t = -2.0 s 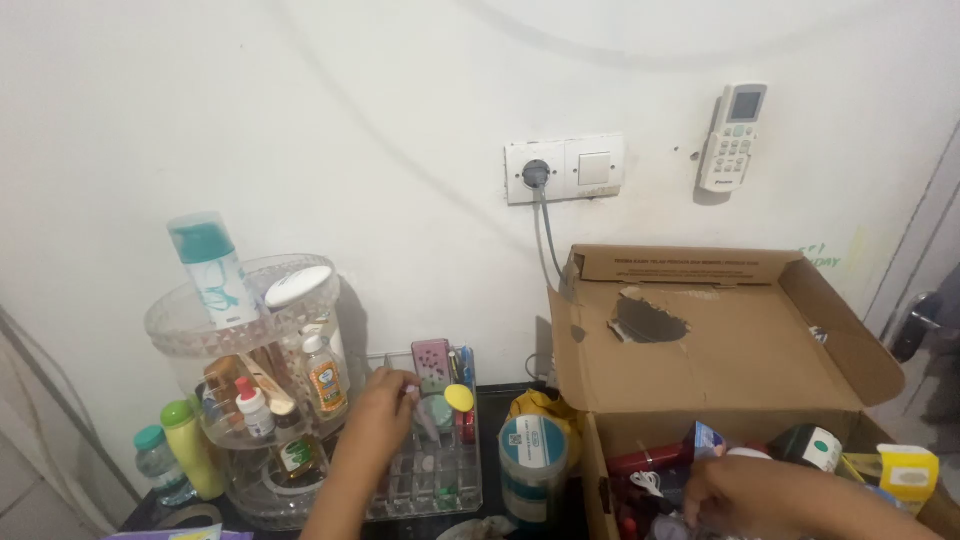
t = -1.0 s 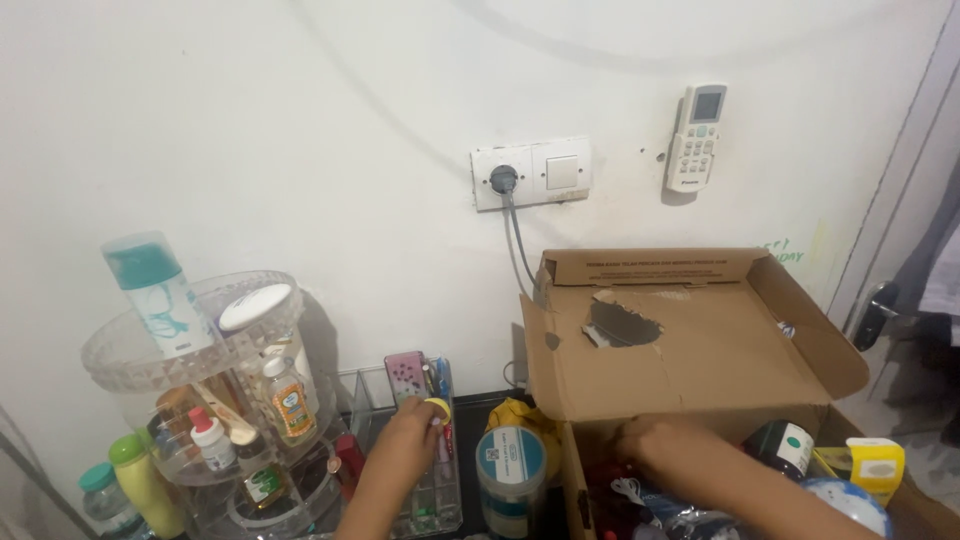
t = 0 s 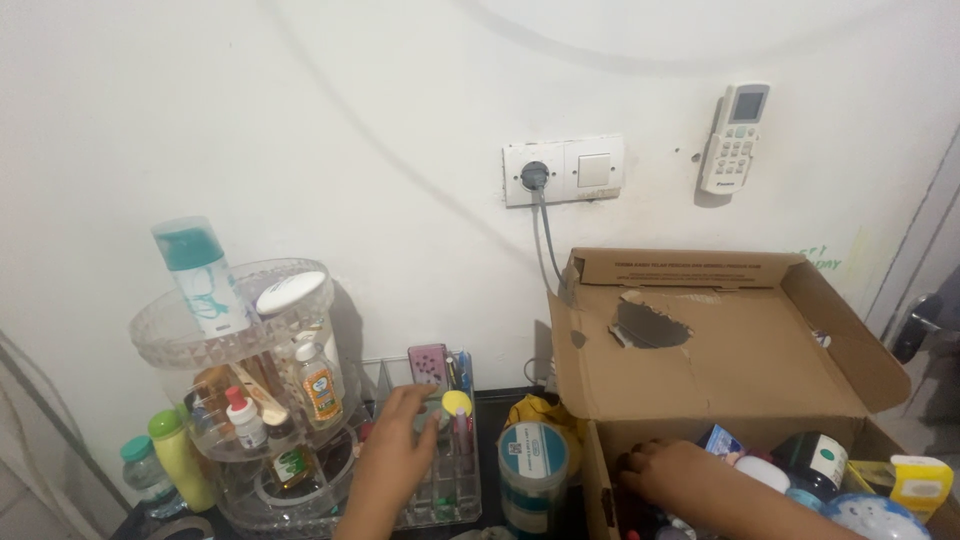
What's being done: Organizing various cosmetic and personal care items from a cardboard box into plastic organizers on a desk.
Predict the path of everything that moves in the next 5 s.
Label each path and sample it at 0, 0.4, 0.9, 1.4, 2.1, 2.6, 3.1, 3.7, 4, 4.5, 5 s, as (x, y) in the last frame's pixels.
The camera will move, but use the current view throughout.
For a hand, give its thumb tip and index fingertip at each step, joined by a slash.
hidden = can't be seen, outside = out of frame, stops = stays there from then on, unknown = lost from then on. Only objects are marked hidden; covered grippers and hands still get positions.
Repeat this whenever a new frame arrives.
slim dark red lip tint tube: (673, 439) (680, 426) (419, 430) (360, 440) (377, 422) (407, 415) (411, 408) (379, 426) (381, 436) (380, 443) (376, 436)
square red lipstick with gold end: (365, 435) hidden hidden hidden hidden hidden hidden (336, 462) (356, 482) (366, 482) (366, 472)
left hand: (438, 416)/(434, 389) (400, 421)/(400, 398) (421, 457)/(420, 417) (385, 464)/(374, 447) (394, 453)/(388, 429) (381, 435)/(377, 431) (376, 426)/(367, 422) (339, 453)/(323, 426) (363, 479)/(351, 449) (373, 490)/(356, 451) (379, 490)/(354, 435)
right hand: (649, 494)/(629, 483) (683, 411)/(672, 396) (444, 411)/(442, 370) (397, 421)/(400, 385) (376, 439)/(380, 409) (407, 410)/(420, 391) (412, 402)/(424, 386) (379, 421)/(383, 403) (379, 436)/(380, 418) (381, 444)/(382, 423) (414, 414)/(414, 393)

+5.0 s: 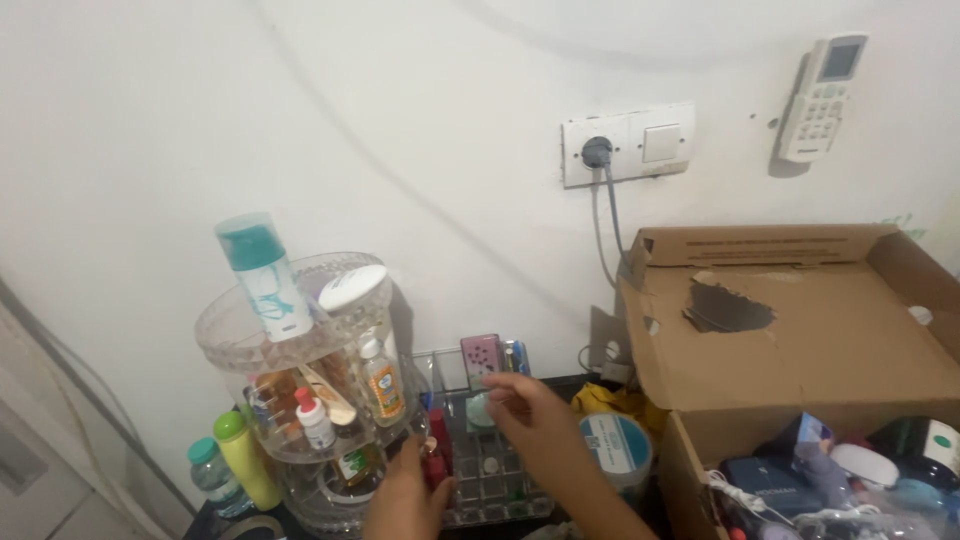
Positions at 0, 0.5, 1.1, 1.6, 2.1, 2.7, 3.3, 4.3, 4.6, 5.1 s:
slim black-capped makeup stick: hidden hidden hidden (715, 478) (770, 461) (573, 416) (539, 428) (541, 437) (558, 434) (558, 434)
left hand: (450, 485)/(419, 430) (517, 449)/(503, 413) (704, 469)/(691, 439) (724, 483)/(708, 454) (741, 483)/(710, 443) (585, 448)/(573, 428) (541, 450)/(532, 431) (545, 464)/(528, 447) (574, 463)/(530, 409) (713, 467)/(683, 416)
right hand: (488, 409)/(485, 387) (740, 431)/(733, 423) outside/(731, 526) (759, 501)/(744, 489) (795, 443)/(774, 409) (669, 426)/(647, 392) (831, 434)/(813, 418) (742, 525)/(733, 509) (726, 510)/(714, 486) (777, 499)/(752, 468)

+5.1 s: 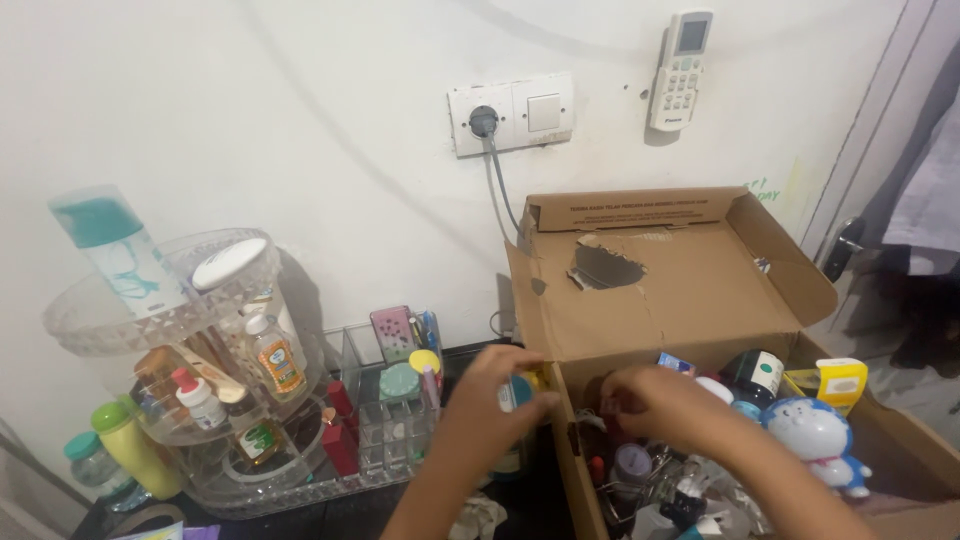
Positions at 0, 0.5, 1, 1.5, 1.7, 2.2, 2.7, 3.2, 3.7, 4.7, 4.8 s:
square red lipstick with silver end: (615, 422) (629, 384) (596, 372) (589, 391) (586, 389) (578, 393) (570, 396) (565, 395) (516, 384) (391, 390) (390, 391)
thin silver cosmetic pencil: hidden hidden hidden hidden hidden hidden (676, 466) (673, 440) (688, 341) (417, 292) (414, 293)
left hand: (557, 400)/(540, 360) (632, 419)/(619, 377) (601, 395)/(587, 370) (592, 410)/(575, 385) (589, 408)/(574, 383) (579, 413)/(564, 389) (571, 416)/(562, 391) (566, 412)/(554, 391) (521, 403)/(510, 372) (400, 406)/(387, 386) (399, 408)/(386, 389)
right hand: (623, 423)/(607, 400) (647, 375)/(631, 344) (675, 422)/(667, 409) (647, 451)/(650, 450) (660, 451)/(664, 453) (673, 445)/(650, 458) (705, 459)/(684, 451) (696, 407)/(674, 408) (727, 304)/(725, 305) (428, 271)/(429, 263) (424, 272)/(425, 266)

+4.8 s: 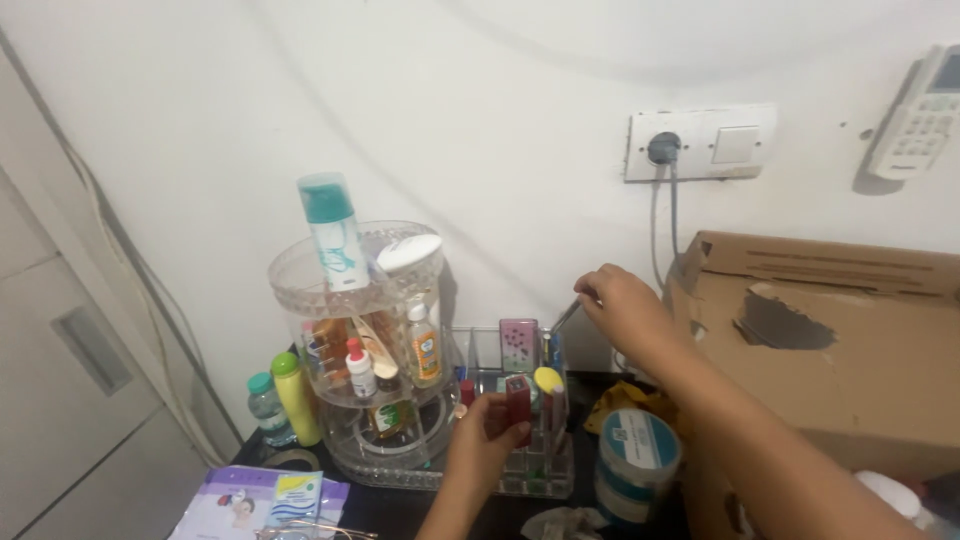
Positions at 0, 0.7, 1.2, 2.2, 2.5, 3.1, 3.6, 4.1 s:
square red lipstick with silver end: (519, 408) (509, 406) (495, 400) (496, 425) (508, 424) (494, 418) (494, 433) (497, 444)
thin silver cosmetic pencil: (566, 316) (546, 349) (558, 350) hidden hidden hidden hidden hidden
left hand: (526, 427)/(515, 404) (515, 424)/(507, 400) (503, 422)/(493, 397) (499, 449)/(495, 418) (509, 440)/(502, 409) (492, 432)/(491, 394) (491, 452)/(493, 416) (488, 464)/(495, 429)
right hand: (581, 298)/(581, 291) (552, 337)/(551, 336) (562, 349)/(550, 338) (601, 330)/(595, 310) (597, 330)/(591, 310) (617, 331)/(611, 310) (699, 340)/(689, 321) (901, 408)/(886, 389)

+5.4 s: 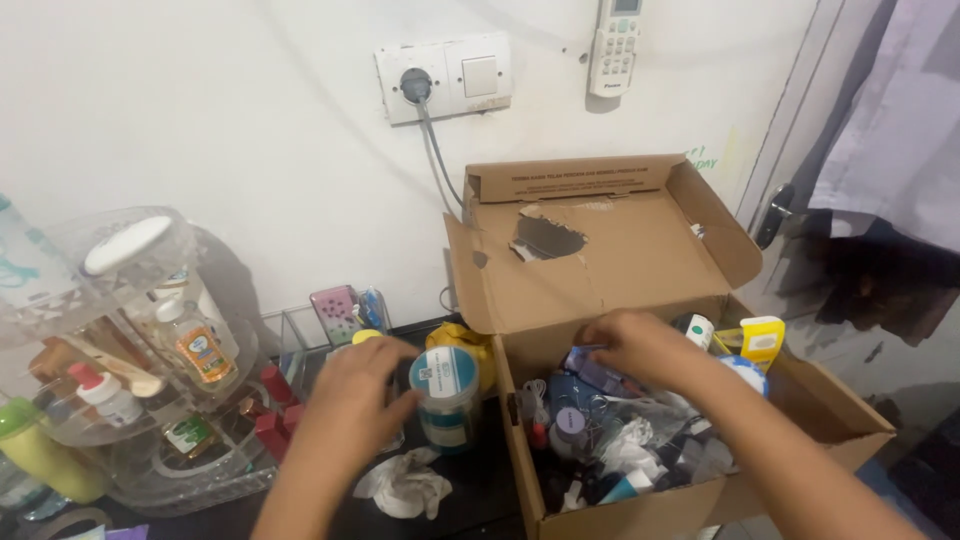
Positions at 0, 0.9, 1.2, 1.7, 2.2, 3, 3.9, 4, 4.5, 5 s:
small lilac spray bottle: (595, 370) (575, 362) (590, 337) (532, 354) (523, 371) (528, 382) (519, 375) (514, 374) (469, 354) (367, 362)
blue square Hooman compact: (574, 395) (574, 395) (574, 395) (574, 395) (574, 395) (579, 395) (580, 370) (586, 355) (571, 306) (480, 290)
left hand: (417, 397)/(412, 357) (528, 392)/(516, 359) (551, 383)/(535, 347) (551, 385)/(545, 355) (540, 399)/(530, 370) (547, 412)/(534, 374) (537, 406)/(528, 378) (533, 402)/(522, 373) (491, 383)/(482, 353) (388, 385)/(371, 360)
right hand: (593, 358)/(589, 341) (582, 385)/(580, 367) (577, 338)/(585, 319) (565, 312)/(557, 327) (582, 384)/(563, 383) (571, 393)/(579, 382) (585, 356)/(589, 347) (594, 338)/(596, 332) (590, 278)/(591, 288) (507, 269)/(501, 273)

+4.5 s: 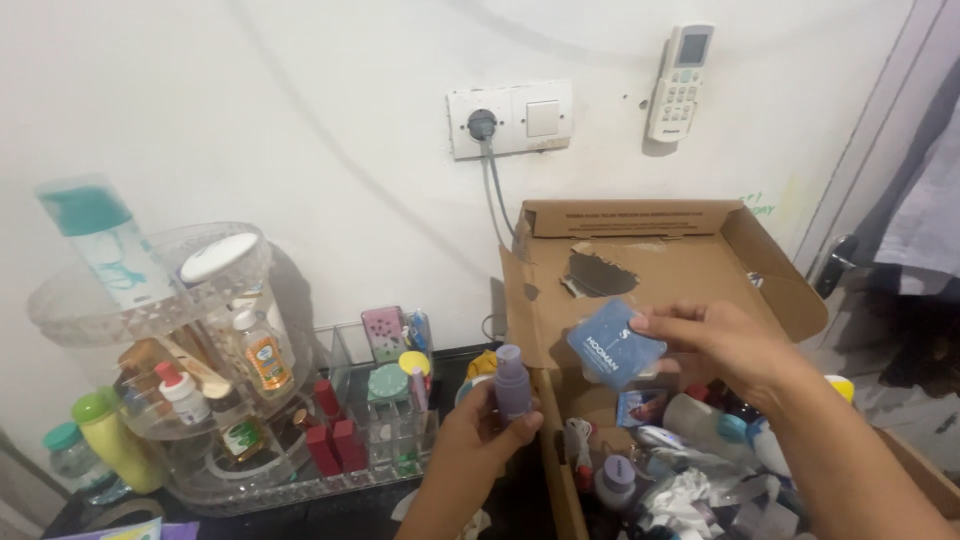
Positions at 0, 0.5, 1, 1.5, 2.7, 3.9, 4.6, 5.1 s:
small lilac spray bottle: (511, 386) (415, 384) (275, 399) (129, 407) (162, 385) (132, 388) stops
blue square Hooman compact: (617, 345) (503, 325) (381, 344) (346, 353) (320, 370) (296, 389) (303, 401) (294, 403)
left hand: (533, 417)/(524, 385) (432, 410)/(416, 383) (285, 415)/(274, 390) (151, 422)/(115, 406) (170, 395)/(144, 367) (327, 411)/(356, 366) (349, 407)/(361, 370) (357, 424)/(354, 369)
right hand: (638, 319)/(637, 329) (556, 304)/(548, 307) (466, 321)/(463, 330) (442, 327)/(437, 342) (427, 352)/(427, 363) (412, 358)/(413, 379) (376, 407)/(410, 379) (371, 406)/(390, 385)

